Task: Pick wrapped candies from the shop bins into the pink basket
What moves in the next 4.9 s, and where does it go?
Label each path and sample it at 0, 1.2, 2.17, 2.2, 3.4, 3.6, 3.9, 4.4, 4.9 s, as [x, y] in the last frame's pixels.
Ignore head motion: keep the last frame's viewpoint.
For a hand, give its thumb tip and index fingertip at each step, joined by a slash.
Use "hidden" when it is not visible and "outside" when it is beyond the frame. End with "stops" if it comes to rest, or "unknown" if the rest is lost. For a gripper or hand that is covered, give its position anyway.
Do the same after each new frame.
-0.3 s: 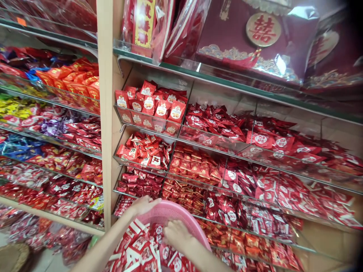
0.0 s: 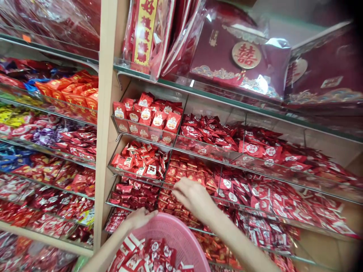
pink plastic basket: [158, 249] [157, 251] outside outside [157, 251] [157, 253] [159, 254] [158, 250] [156, 262]
red wrapped candy: hidden [197, 134] [166, 250] [165, 251] [166, 253] hidden hidden hidden hidden
red wrapped candy: hidden hidden hidden hidden hidden hidden hidden [194, 128] [188, 134]
right hand: [175, 191]/[176, 192] [201, 131]/[199, 132] [168, 237]/[171, 245] [167, 238]/[171, 247] [189, 133]/[195, 119] [189, 134]/[194, 122] [190, 133]/[195, 120] [195, 131]/[196, 120] [192, 132]/[191, 131]

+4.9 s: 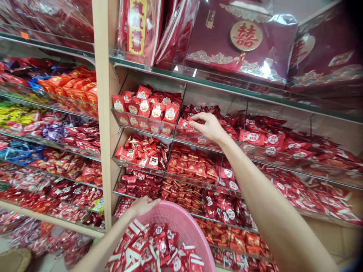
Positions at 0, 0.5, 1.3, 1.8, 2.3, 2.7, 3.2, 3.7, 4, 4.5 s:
pink plastic basket: [161, 243] [155, 262] [155, 255] [158, 244] [161, 229] [159, 228] [158, 228] [158, 227] [158, 232] [154, 253]
red wrapped candy: [187, 125] [201, 116] [171, 232] [170, 236] [172, 235] [169, 235] [170, 234] [170, 235] [169, 235] [171, 239]
red wrapped candy: hidden hidden hidden hidden hidden hidden hidden [212, 126] [206, 117] [161, 219]
right hand: [190, 122]/[190, 122] [203, 106]/[201, 105] [167, 221]/[168, 226] [173, 210]/[170, 207] [208, 125]/[207, 122] [209, 126]/[211, 126] [212, 128]/[211, 127] [214, 121]/[213, 123] [216, 126]/[213, 128] [170, 217]/[170, 224]

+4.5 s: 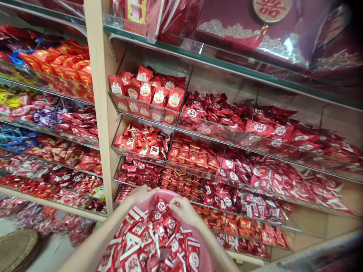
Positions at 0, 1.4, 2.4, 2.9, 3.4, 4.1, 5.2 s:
pink plastic basket: [155, 236] [163, 215] [163, 227] [160, 231] [161, 229] [166, 212] [167, 211]
red wrapped candy: hidden [213, 114] [230, 114] [171, 203] [165, 207] hidden hidden
red wrapped candy: hidden hidden [191, 112] [191, 112] [191, 112] [191, 112] [201, 102]
right hand: [170, 204]/[170, 210] [213, 116]/[213, 115] [245, 116]/[242, 114] [177, 197]/[178, 203] [171, 202]/[172, 207] [210, 112]/[207, 111] [215, 101]/[213, 103]

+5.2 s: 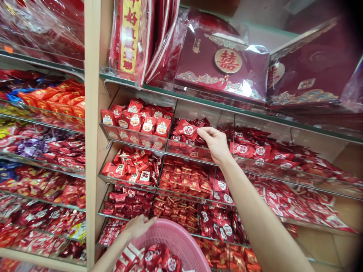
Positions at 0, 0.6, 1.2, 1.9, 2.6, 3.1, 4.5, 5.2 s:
pink plastic basket: [160, 252] outside outside [160, 246] [160, 243] [161, 253] [154, 269] [159, 270]
red wrapped candy: [188, 130] [172, 232] [170, 241] [170, 246] [170, 246] [170, 246] stops
red wrapped candy: hidden hidden hidden hidden [189, 135] [191, 149] hidden [178, 265]
right hand: [198, 130]/[198, 130] [178, 225]/[180, 233] [175, 232]/[180, 242] [202, 156]/[200, 157] [187, 131]/[186, 134] [202, 155]/[200, 152] unknown

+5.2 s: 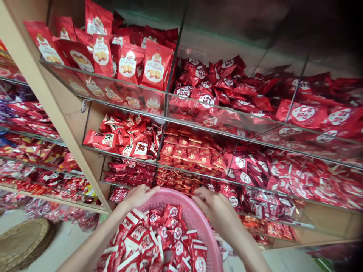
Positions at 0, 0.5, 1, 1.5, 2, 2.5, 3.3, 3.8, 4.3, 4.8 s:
pink plastic basket: [159, 236] [163, 218] [162, 219] [162, 217] [159, 233] [162, 216] [163, 213] stops
red wrapped candy: [205, 99] [205, 99] [201, 99] [204, 94] [174, 184] hidden hidden hidden hidden hidden
red wrapped candy: hidden hidden hidden hidden hidden hidden hidden hidden [268, 87] [279, 88]
right hand: [197, 197]/[194, 198] [248, 99]/[241, 95] [205, 101]/[199, 90] [205, 97]/[209, 97] [174, 191]/[176, 185] [162, 206]/[159, 204] [255, 98]/[255, 89] [260, 89]/[254, 93] [280, 71]/[269, 79] [298, 63]/[288, 72]

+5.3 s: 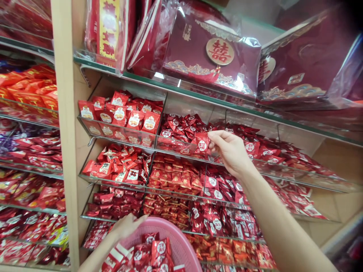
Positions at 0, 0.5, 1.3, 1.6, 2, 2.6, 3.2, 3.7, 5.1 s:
pink plastic basket: [150, 249] outside [150, 250] [151, 249] [151, 249] [152, 250] outside [145, 271] [152, 242]
red wrapped candy: [202, 144] [156, 238] hidden hidden hidden hidden hidden hidden hidden
red wrapped candy: hidden [201, 138] [201, 138] [201, 138] [201, 138] [209, 151] [162, 232] [165, 239] [163, 240]
right hand: [210, 136]/[208, 138] [158, 223]/[163, 224] [177, 198]/[174, 199] [212, 152]/[211, 149] [213, 143]/[214, 141] [221, 155]/[219, 154] [170, 223]/[172, 234] [172, 229]/[173, 239] [201, 138]/[211, 132]

